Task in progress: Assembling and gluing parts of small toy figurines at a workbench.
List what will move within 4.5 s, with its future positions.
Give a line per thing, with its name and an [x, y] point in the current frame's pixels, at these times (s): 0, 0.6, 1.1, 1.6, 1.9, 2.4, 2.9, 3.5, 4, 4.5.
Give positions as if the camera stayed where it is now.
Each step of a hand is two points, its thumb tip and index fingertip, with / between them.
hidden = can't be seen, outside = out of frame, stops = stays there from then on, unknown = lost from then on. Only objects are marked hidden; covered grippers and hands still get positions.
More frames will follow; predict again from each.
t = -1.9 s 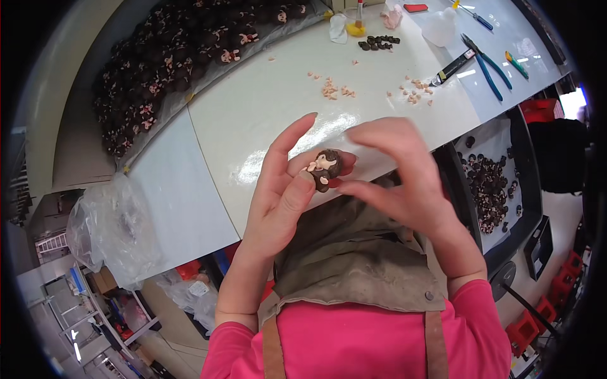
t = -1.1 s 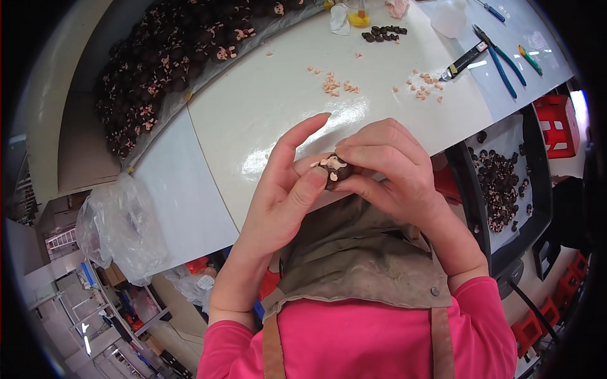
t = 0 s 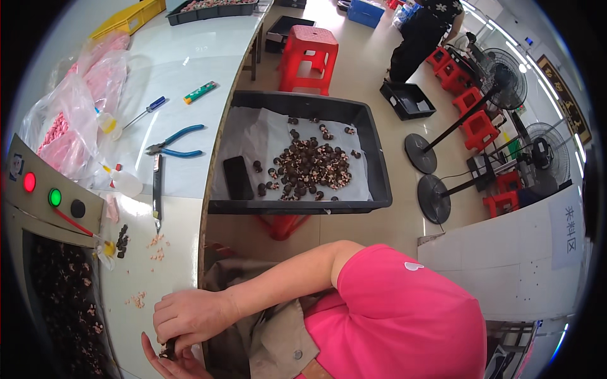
small brown monkey figurine: [169, 349] [189, 349] [189, 344] [322, 169] hidden hidden hidden hidden hidden hidden
small brown monkey figurine with red bib: hidden hidden hidden hidden hidden hidden hidden hidden [239, 358] [237, 344]
left hand: [157, 356]/[145, 335] [176, 359]/[163, 338] [177, 377]/[153, 344] unknown
right hand: [184, 352]/[173, 340] [203, 353]/[194, 339] [208, 350]/[193, 335] [321, 174]/[324, 164] [266, 195]/[262, 188] [173, 346]/[164, 346] [180, 341]/[173, 342] [171, 337]/[165, 337] [224, 354]/[209, 347] [253, 343]/[239, 332]

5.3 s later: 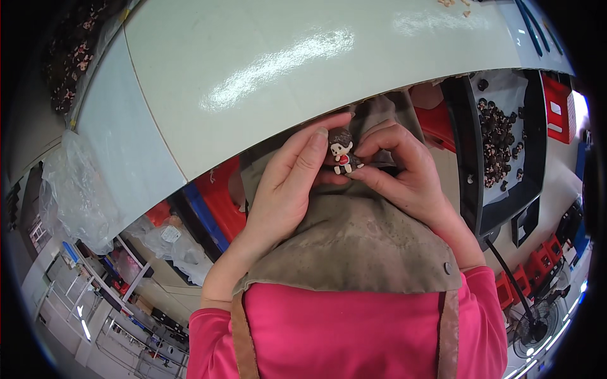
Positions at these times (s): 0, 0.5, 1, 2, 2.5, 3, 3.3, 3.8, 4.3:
small brown monkey figurine with red bib: [342, 153] [344, 153] [345, 152] [348, 152] [345, 149] [348, 158] [354, 169] [357, 171] [364, 175]
left hand: [315, 129]/[341, 118] [319, 134]/[343, 122] [320, 132]/[346, 119] [327, 141]/[342, 120] [321, 134]/[344, 117] [340, 162]/[347, 121] [346, 169]/[348, 124] [355, 179]/[367, 134] [363, 185]/[366, 136]
right hand: [355, 171]/[364, 151] [357, 175]/[365, 150] [355, 173]/[366, 153] [359, 171]/[363, 157] [362, 168]/[363, 149] [382, 152]/[375, 123] [383, 162]/[357, 136] [381, 172]/[355, 151] [391, 185]/[369, 159]

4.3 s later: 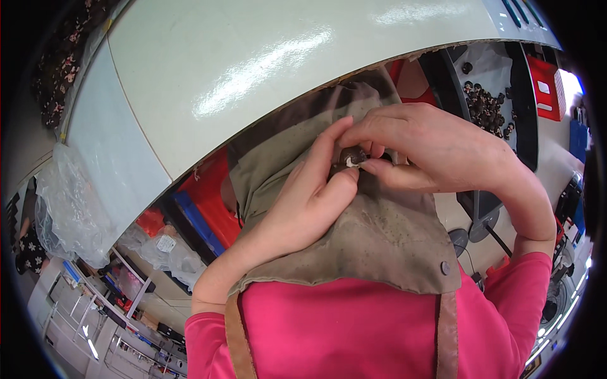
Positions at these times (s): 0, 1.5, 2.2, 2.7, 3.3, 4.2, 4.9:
small brown monkey figurine with red bib: [350, 160] [350, 160] [347, 156] [348, 165] [349, 165] [333, 156] [329, 153]
left hand: [350, 170]/[350, 123] [353, 175]/[345, 115] [349, 176]/[342, 118] [353, 179]/[345, 120] [354, 181]/[350, 122] [352, 157]/[344, 112] [344, 156]/[326, 106]
right hand: [379, 167]/[353, 142] [378, 161]/[352, 140] [368, 168]/[359, 133] [366, 165]/[358, 141] [372, 167]/[362, 148] [359, 167]/[339, 133] [350, 163]/[332, 132]

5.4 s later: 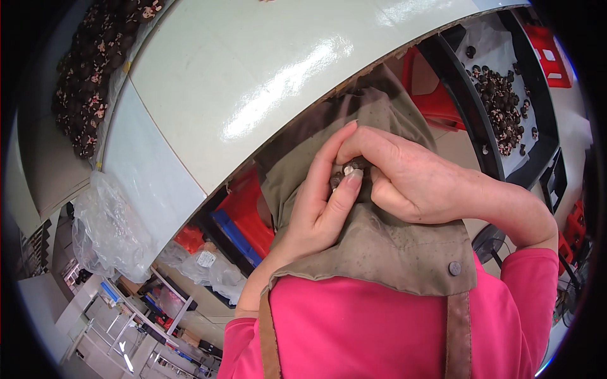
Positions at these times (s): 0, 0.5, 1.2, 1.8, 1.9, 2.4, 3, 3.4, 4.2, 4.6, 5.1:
small brown monkey figurine with red bib: [345, 173] [344, 165] [360, 171] [348, 153] [344, 155] [345, 155] [350, 165] [342, 162] [352, 167] [348, 159] [343, 157]
left hand: [356, 177]/[345, 126] [350, 165]/[341, 121] [351, 165]/[354, 131] [322, 138]/[344, 123] [323, 139]/[341, 122] [324, 139]/[358, 132] [348, 168]/[362, 141] [349, 176]/[349, 132] [357, 182]/[343, 134] [345, 169]/[359, 136] [352, 164]/[345, 123]
right hand: [377, 179]/[347, 159] [368, 172]/[342, 148] [381, 183]/[355, 161] [364, 169]/[345, 138] [363, 166]/[347, 134] [364, 160]/[342, 132] [367, 154]/[344, 137] [364, 165]/[338, 139] [370, 172]/[348, 145] [369, 169]/[346, 141] [367, 159]/[352, 133]

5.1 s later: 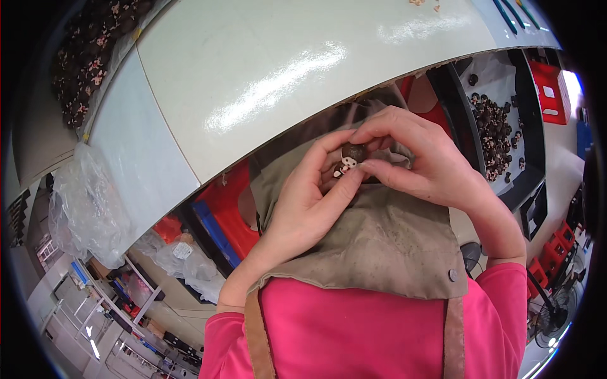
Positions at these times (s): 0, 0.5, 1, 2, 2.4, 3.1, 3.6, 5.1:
small brown monkey figurine with red bib: [349, 160] [349, 158] [347, 166] [363, 170] [361, 167] [358, 182] [364, 191] [353, 176]
left hand: [358, 169]/[354, 128] [354, 172]/[348, 130] [351, 180]/[330, 119] [363, 196]/[347, 138] [365, 196]/[353, 136] [367, 202]/[359, 143] [364, 217]/[363, 138] [366, 209]/[343, 124]
right hand: [372, 165]/[362, 138] [375, 162]/[358, 134] [377, 171]/[356, 141] [390, 171]/[362, 146] [382, 182]/[367, 142] [379, 179]/[367, 159] [378, 186]/[361, 162] [359, 179]/[343, 151]

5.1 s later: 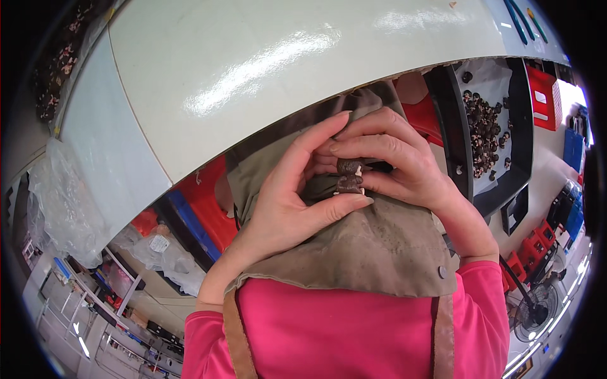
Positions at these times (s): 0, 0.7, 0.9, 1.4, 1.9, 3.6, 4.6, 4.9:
small brown monkey figurine with red bib: [349, 176] [344, 172] [343, 159] [345, 161] [345, 160] [295, 166] [304, 166] [315, 162]
translucent glue bottle with yellow nozzle: hidden hidden hidden hidden hidden [529, 26] [406, 163] [411, 153]
left hand: [363, 213]/[341, 117] [356, 195]/[343, 119] [344, 180]/[338, 119] [349, 173]/[343, 124] [347, 173]/[340, 124] [290, 158]/[311, 140] [275, 158]/[304, 131] [285, 151]/[315, 127]
right hand: [353, 177]/[341, 149] [357, 170]/[347, 154] [358, 172]/[350, 134] [367, 172]/[350, 145] [366, 160]/[348, 142] [541, 53]/[524, 19] [393, 202]/[421, 144] [399, 189]/[426, 135]

